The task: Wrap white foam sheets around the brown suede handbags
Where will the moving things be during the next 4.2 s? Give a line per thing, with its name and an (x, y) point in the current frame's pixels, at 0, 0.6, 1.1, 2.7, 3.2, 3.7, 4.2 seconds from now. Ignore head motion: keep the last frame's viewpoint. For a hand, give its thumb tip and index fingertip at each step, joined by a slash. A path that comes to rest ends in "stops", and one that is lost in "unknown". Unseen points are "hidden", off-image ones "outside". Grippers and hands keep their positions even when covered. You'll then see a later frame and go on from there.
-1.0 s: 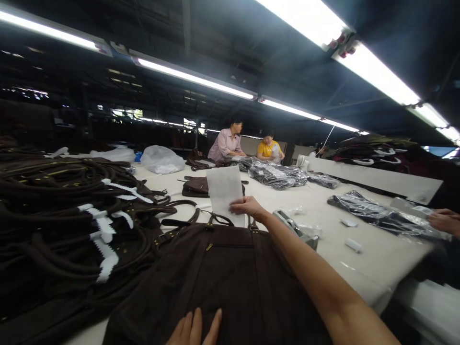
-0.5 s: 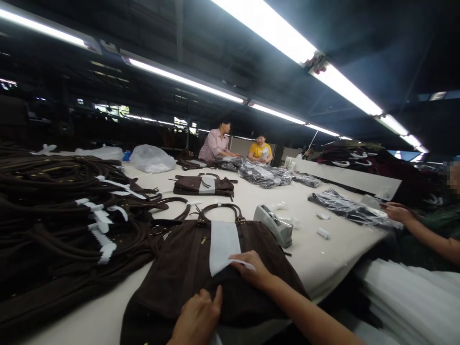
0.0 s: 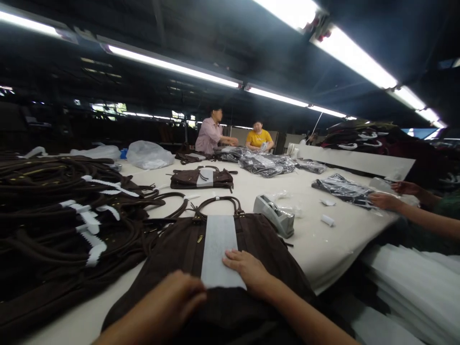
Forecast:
white foam sheet: (220, 252) (223, 270) (224, 276) (219, 251) (219, 254) (227, 275) (222, 264)
brown suede handbag: (216, 273) (220, 278) (219, 280) (216, 260) stops
left hand: (201, 300)/(211, 292) (220, 301)/(230, 277) (225, 341)/(236, 291) (217, 257)/(216, 260) (216, 260)/(217, 256) (219, 271)/(216, 269) (220, 274)/(212, 278)
right hand: (230, 286)/(221, 262) outside/(246, 339) outside (236, 242)/(221, 250) unknown

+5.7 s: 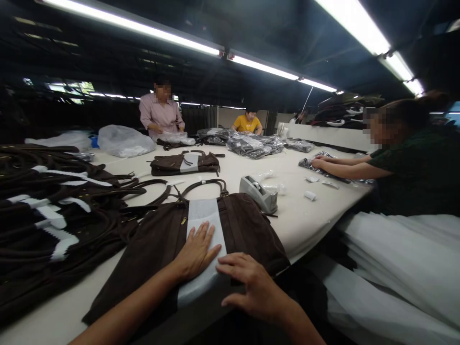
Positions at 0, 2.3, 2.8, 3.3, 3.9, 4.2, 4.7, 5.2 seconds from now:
white foam sheet: (203, 247) hidden hidden (201, 223) (195, 220) (192, 219) (194, 223) (192, 220)
brown suede handbag: (198, 251) (203, 225) (201, 231) (198, 222) (185, 217) stops
right hand: (222, 303)/(215, 267) (249, 201)/(248, 202) (247, 211)/(245, 204) (227, 213)/(238, 205) (235, 224)/(234, 210) (231, 225)/(233, 211) (212, 194)/(218, 180) (205, 202)/(213, 192)

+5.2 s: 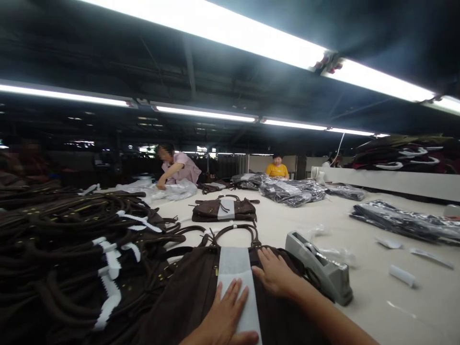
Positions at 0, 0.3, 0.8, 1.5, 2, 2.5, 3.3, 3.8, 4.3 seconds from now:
white foam sheet: (237, 292) (235, 286) (237, 305) (234, 281) (232, 282) (234, 285) (239, 298) (235, 280) (231, 283)
left hand: (256, 344)/(249, 291) (244, 320)/(250, 294) (255, 342)/(251, 292) (240, 308)/(246, 286) (239, 314)/(245, 292) (240, 315)/(245, 293) (254, 330)/(253, 291) (245, 315)/(254, 294) (242, 313)/(252, 296)
right hand: (252, 267)/(258, 251) (230, 275)/(230, 261) (213, 243)/(211, 234) (242, 274)/(244, 277) (245, 266)/(245, 272) (246, 264)/(249, 279) (253, 266)/(253, 274) (249, 275)/(251, 279) (211, 248)/(204, 223)

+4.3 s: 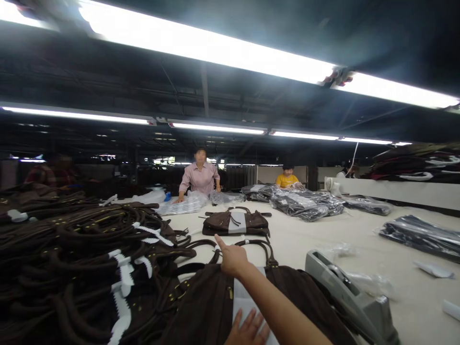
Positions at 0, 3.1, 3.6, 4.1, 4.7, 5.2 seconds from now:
white foam sheet: (248, 309) hidden hidden (257, 308) outside (253, 331)
piece of clear tape: hidden (371, 291) (377, 296) (407, 339) (261, 298) (262, 300)
right hand: (226, 266)/(219, 237) (374, 292)/(384, 306) (381, 295)/(392, 312) (411, 336)/outside (262, 289)/(264, 297) unknown

